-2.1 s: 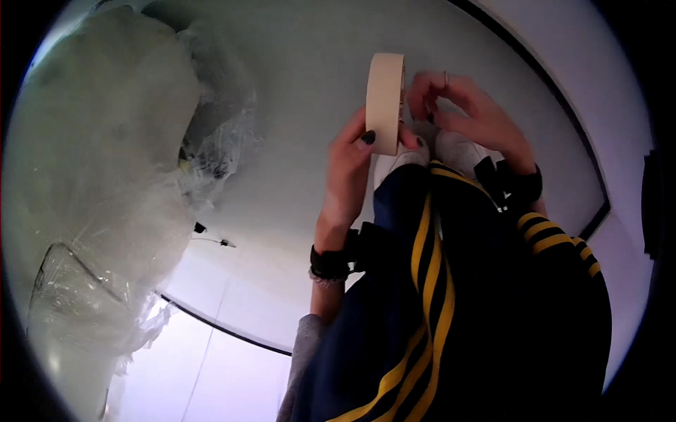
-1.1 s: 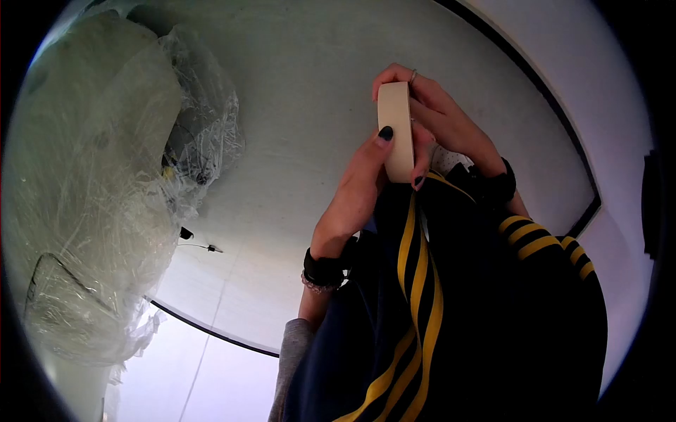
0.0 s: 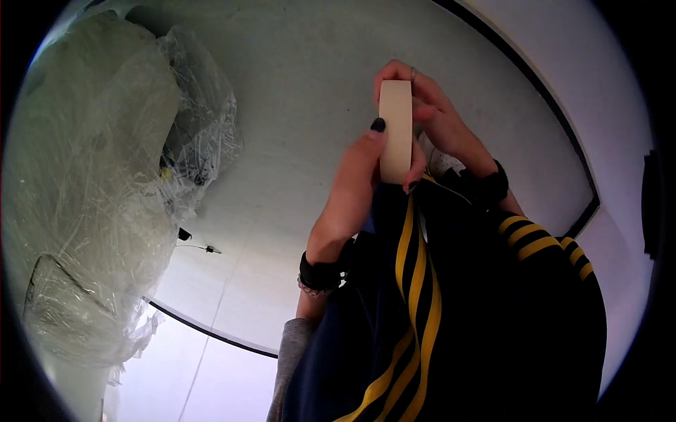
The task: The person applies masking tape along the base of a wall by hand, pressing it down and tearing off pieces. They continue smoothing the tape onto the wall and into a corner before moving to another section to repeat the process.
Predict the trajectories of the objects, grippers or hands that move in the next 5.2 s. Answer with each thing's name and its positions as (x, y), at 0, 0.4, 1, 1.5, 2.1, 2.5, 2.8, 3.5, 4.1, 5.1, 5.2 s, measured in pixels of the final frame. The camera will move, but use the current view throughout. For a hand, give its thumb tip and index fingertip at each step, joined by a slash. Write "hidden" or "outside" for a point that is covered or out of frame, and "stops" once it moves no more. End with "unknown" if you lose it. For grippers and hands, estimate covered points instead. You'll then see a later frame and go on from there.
roll of masking tape: (396, 131) (386, 119) (376, 115) (350, 111) (372, 106) (404, 94) (378, 87) (435, 199) (380, 76) outside outside
strip of masking tape: hidden hidden hidden hidden hidden hidden (429, 71) (577, 138) (572, 138) hidden hidden
left hand: (375, 117)/(426, 116) (404, 172)/(417, 96) (405, 162)/(409, 116) (385, 138)/(385, 104) (394, 144)/(390, 104) (425, 153)/(403, 127) (410, 125)/(378, 115) (424, 270)/(417, 236) (405, 120)/(370, 108) outside outside
right hand: (394, 90)/(381, 93) (422, 85)/(404, 49) (395, 128)/(398, 116) (389, 124)/(391, 114) (393, 113)/(387, 108) (444, 49)/(440, 40) (463, 70)/(460, 66) unknown

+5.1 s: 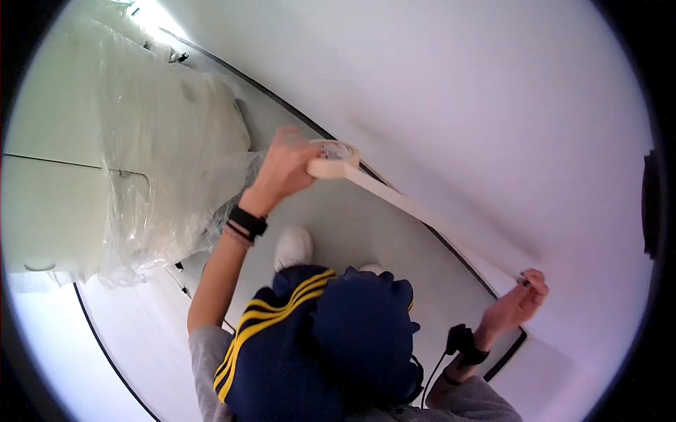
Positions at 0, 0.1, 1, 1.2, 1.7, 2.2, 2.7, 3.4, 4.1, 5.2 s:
roll of masking tape: (331, 158) (318, 146) (282, 121) (276, 116) (273, 110) (278, 114) stops
strip of masking tape: (435, 222) (417, 208) (337, 153) (326, 143) (322, 133) (330, 136) (329, 136) (332, 137) (335, 138) (324, 137)
left hand: (313, 162)/(318, 158) (307, 147)/(305, 143) (287, 124)/(285, 120) (280, 116)/(277, 112) (276, 111)/(272, 107) (281, 113)/(275, 110) (282, 112)/(277, 107) (285, 113)/(280, 108) (287, 112)/(281, 111) (281, 114)/(274, 114)
right hand: (525, 277)/(527, 277) (496, 261)/(498, 262) (392, 198)/(394, 196) (374, 179)/(377, 178) (367, 167)/(370, 166) (375, 171)/(377, 171) (377, 171)/(379, 170) (380, 170)/(382, 171) (383, 169)/(386, 176) (377, 188)/(364, 161)

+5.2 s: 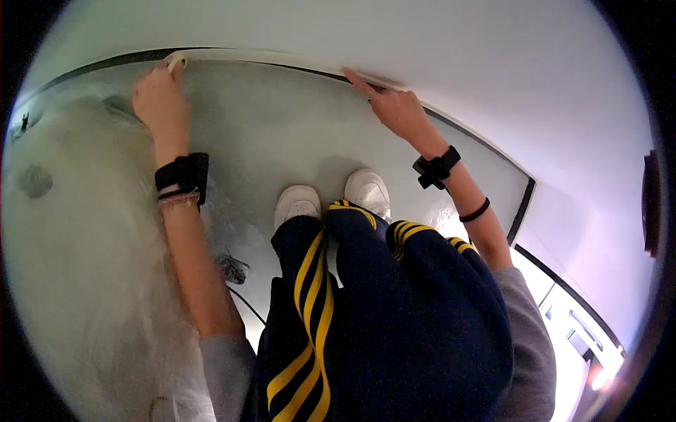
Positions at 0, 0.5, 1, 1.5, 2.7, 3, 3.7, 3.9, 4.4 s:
roll of masking tape: (174, 64) (149, 45) (96, 90) (107, 106) (136, 51) (137, 43) (114, 61) (113, 74) (111, 48)
strip of masking tape: (268, 57) (251, 31) (218, 23) (260, 32) (274, 13) (276, 13) (236, 22) (238, 28) (245, 13)
left hand: (177, 63)/(164, 71) (164, 35)/(142, 39) (127, 59)/(107, 73) (148, 91)/(119, 96) (173, 27)/(147, 26) (175, 15)/(152, 20) (146, 35)/(122, 37) (138, 60)/(118, 65) (135, 31)/(122, 39)
right hand: (375, 94)/(349, 66) (359, 79)/(324, 40) (341, 71)/(302, 21) (355, 41)/(352, 26) (362, 41)/(366, 35) (361, 38)/(366, 35) (336, 72)/(317, 45) (341, 76)/(321, 45) (357, 75)/(329, 38)

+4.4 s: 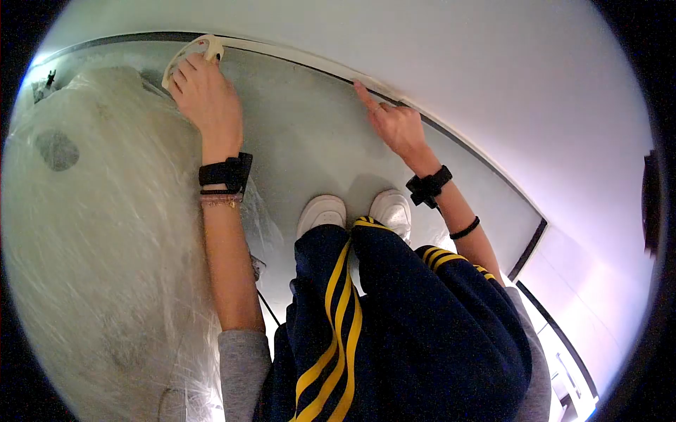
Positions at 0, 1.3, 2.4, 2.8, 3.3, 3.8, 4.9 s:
roll of masking tape: (192, 63) (213, 88) (242, 120) (279, 158) (291, 146) (303, 129) (329, 164)
strip of masking tape: (296, 56) (297, 81) (343, 103) (390, 122) (391, 118) (387, 109) (399, 117)
left hand: (212, 55)/(202, 58) (224, 82)/(213, 79) (263, 99)/(242, 101) (305, 139)/(285, 143) (305, 119)/(296, 133) (297, 106)/(300, 124) (331, 114)/(322, 104)
right hand: (377, 110)/(357, 80) (370, 115)/(341, 87) (333, 112)/(298, 76) (305, 116)/(301, 110) (318, 120)/(314, 115) (342, 116)/(323, 110) (347, 113)/(330, 101)

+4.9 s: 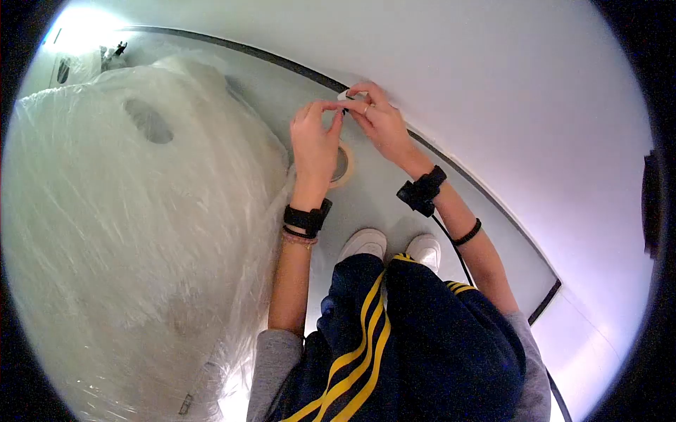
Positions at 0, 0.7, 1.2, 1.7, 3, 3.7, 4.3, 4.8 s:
strip of masking tape: (399, 119) (399, 116) (400, 99) (366, 77) (372, 69) (371, 71) stops
left hand: (339, 111)/(332, 102) (334, 114)/(332, 105) (328, 71)/(335, 70) (300, 62)/(302, 63) (298, 62)/(297, 59) (299, 53)/(300, 50) stops
right hand: (355, 113)/(339, 100) (362, 116)/(341, 101) (362, 116)/(353, 72) (382, 126)/(377, 87) (390, 132)/(388, 115) (394, 131)/(394, 96) (396, 134)/(393, 100) (396, 133)/(391, 102)

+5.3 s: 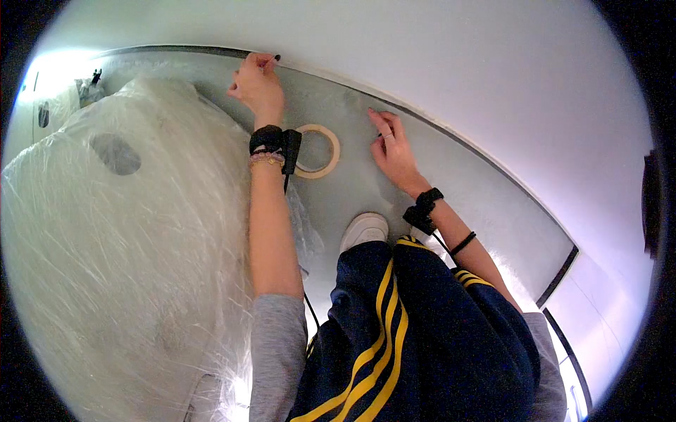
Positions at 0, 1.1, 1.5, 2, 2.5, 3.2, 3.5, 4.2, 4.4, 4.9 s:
left hand: (270, 60)/(265, 57) (314, 74)/(281, 48) (375, 104)/(350, 75) (405, 115)/(375, 91) (305, 59)/(283, 48) (386, 91)/(359, 76) (430, 112)/(413, 104) (406, 213)/(413, 209) stops
right hand: (382, 136)/(373, 108) (380, 137)/(377, 114) (377, 143)/(381, 120) (440, 171)/(440, 159) (436, 172)/(435, 159) (433, 172)/(430, 157) (431, 175)/(428, 160) (426, 134)/(418, 116) (473, 162)/(467, 148) (446, 164)/(437, 133)

